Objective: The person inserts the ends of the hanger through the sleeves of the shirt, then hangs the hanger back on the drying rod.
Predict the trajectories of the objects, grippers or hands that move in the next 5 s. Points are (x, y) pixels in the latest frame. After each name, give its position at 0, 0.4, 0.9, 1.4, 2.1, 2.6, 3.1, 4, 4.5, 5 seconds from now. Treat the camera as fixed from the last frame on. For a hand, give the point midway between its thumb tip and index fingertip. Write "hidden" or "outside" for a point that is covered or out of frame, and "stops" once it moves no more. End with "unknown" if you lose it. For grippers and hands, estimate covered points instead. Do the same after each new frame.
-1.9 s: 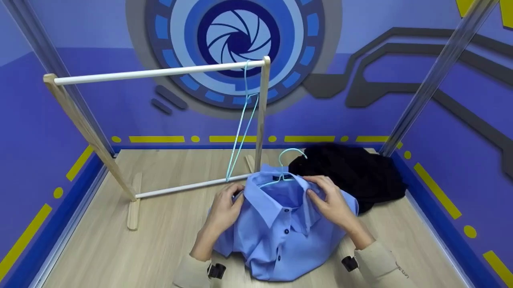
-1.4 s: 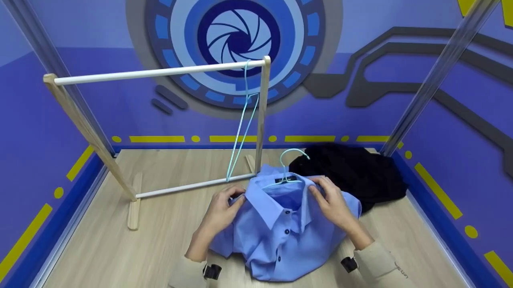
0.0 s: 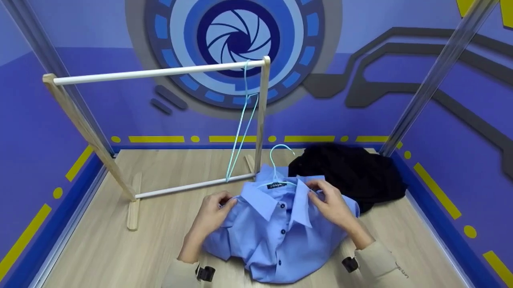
light blue button-up shirt: (281, 230) (277, 230) (273, 229) (269, 227) (260, 224) (258, 223) (254, 219) (248, 216) (243, 214) (240, 211)
turquoise wire hanger: (275, 179) (269, 180) (261, 179) (250, 177) (234, 175) (231, 176) (224, 172) (215, 168) (207, 169) (200, 166)
left hand: (239, 204) (235, 204) (229, 205) (220, 207) (208, 210) (207, 211) (202, 210) (193, 208) (186, 210) (180, 210)
right hand: (309, 192) (315, 198) (323, 199) (326, 197) (325, 204) (324, 205) (322, 206) (305, 214) (302, 211) (306, 205)

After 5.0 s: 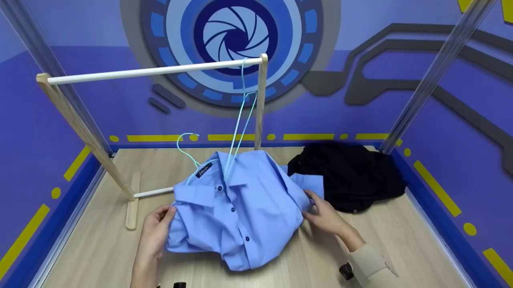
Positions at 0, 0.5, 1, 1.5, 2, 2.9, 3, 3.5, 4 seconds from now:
light blue button-up shirt: (239, 210) (235, 210) (232, 209) (232, 205) (232, 203) (228, 199) (228, 198) (225, 192) (221, 187)
turquoise wire hanger: (198, 166) (193, 168) (187, 167) (186, 163) (188, 161) (182, 157) (181, 156) (175, 150) (169, 146)
left hand: (179, 210) (174, 212) (169, 213) (172, 212) (175, 207) (174, 206) (173, 206) (166, 202) (162, 199)
right hand: (305, 204) (302, 204) (302, 204) (298, 209) (290, 211) (288, 203) (288, 202) (288, 199) (292, 201)

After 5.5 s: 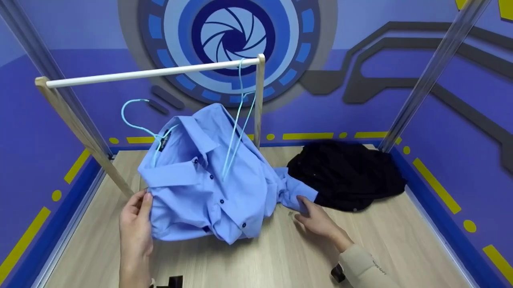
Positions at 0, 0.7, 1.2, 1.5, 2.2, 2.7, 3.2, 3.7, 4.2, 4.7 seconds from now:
light blue button-up shirt: (215, 178) (214, 173) (214, 167) (212, 164) (211, 160) (211, 159) (213, 162) (210, 162) stops
turquoise wire hanger: (158, 138) (161, 130) (163, 123) (159, 119) (158, 113) (159, 109) stops
left hand: (155, 193) (158, 187) (159, 180) (158, 176) (156, 172) (158, 167) (159, 164) (152, 165) (160, 170) (213, 196)
right hand: (299, 207) (292, 213) (289, 218) (286, 220) (285, 222) (285, 222) (285, 221) (282, 222) (277, 222) (278, 224)

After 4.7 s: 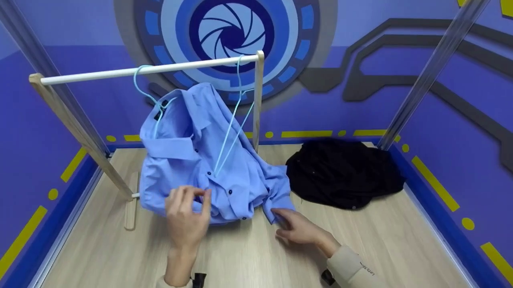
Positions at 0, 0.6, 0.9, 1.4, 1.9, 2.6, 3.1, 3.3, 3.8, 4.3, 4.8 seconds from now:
light blue button-up shirt: (205, 161) (205, 161) (205, 161) (202, 161) (198, 160) (192, 162) stops
left hand: (211, 194) (261, 217) (262, 212) (253, 206) (243, 199) (230, 198) (230, 199) (231, 200) (235, 195) (256, 205) (276, 225)
right hand: (277, 222) (281, 221) (287, 216) (305, 197) (322, 188) (327, 194) (326, 202) (324, 206) (320, 212) unknown

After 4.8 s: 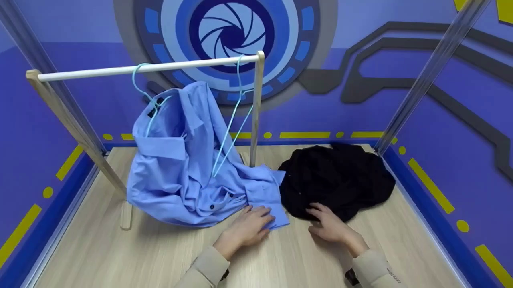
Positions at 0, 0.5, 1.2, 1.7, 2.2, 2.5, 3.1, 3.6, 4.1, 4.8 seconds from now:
light blue button-up shirt: (191, 163) (189, 163) (187, 164) (187, 164) (185, 166) (185, 166) (182, 166) stops
black button-up shirt: (335, 181) (332, 182) (327, 186) (324, 189) (319, 192) (318, 193) (315, 196) (311, 199) stops
left hand: (273, 226) (263, 224) (259, 220) (265, 214) (267, 208) (267, 204) (271, 200) (271, 198) (270, 200) (266, 199)
right hand: (311, 221) (308, 224) (302, 231) (297, 236) (293, 240) (291, 242) (285, 246) (282, 251) (281, 248) (311, 199)

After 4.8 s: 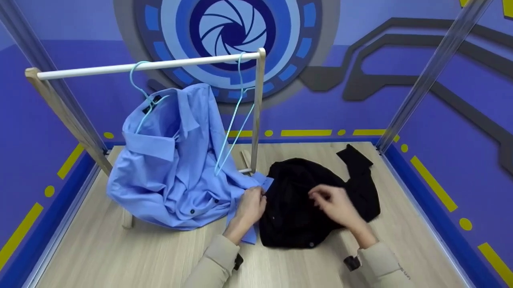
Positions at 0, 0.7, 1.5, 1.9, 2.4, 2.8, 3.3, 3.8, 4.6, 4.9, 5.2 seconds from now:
left hand: (267, 198) (264, 205) (278, 214) (275, 196) (278, 197) (277, 189) (272, 180) (267, 177) (275, 183) (277, 187) (274, 199)
right hand: (313, 198) (333, 184) (328, 194) (327, 196) (325, 192) (325, 185) (330, 174) (321, 187) (337, 185) (340, 176) (347, 168)

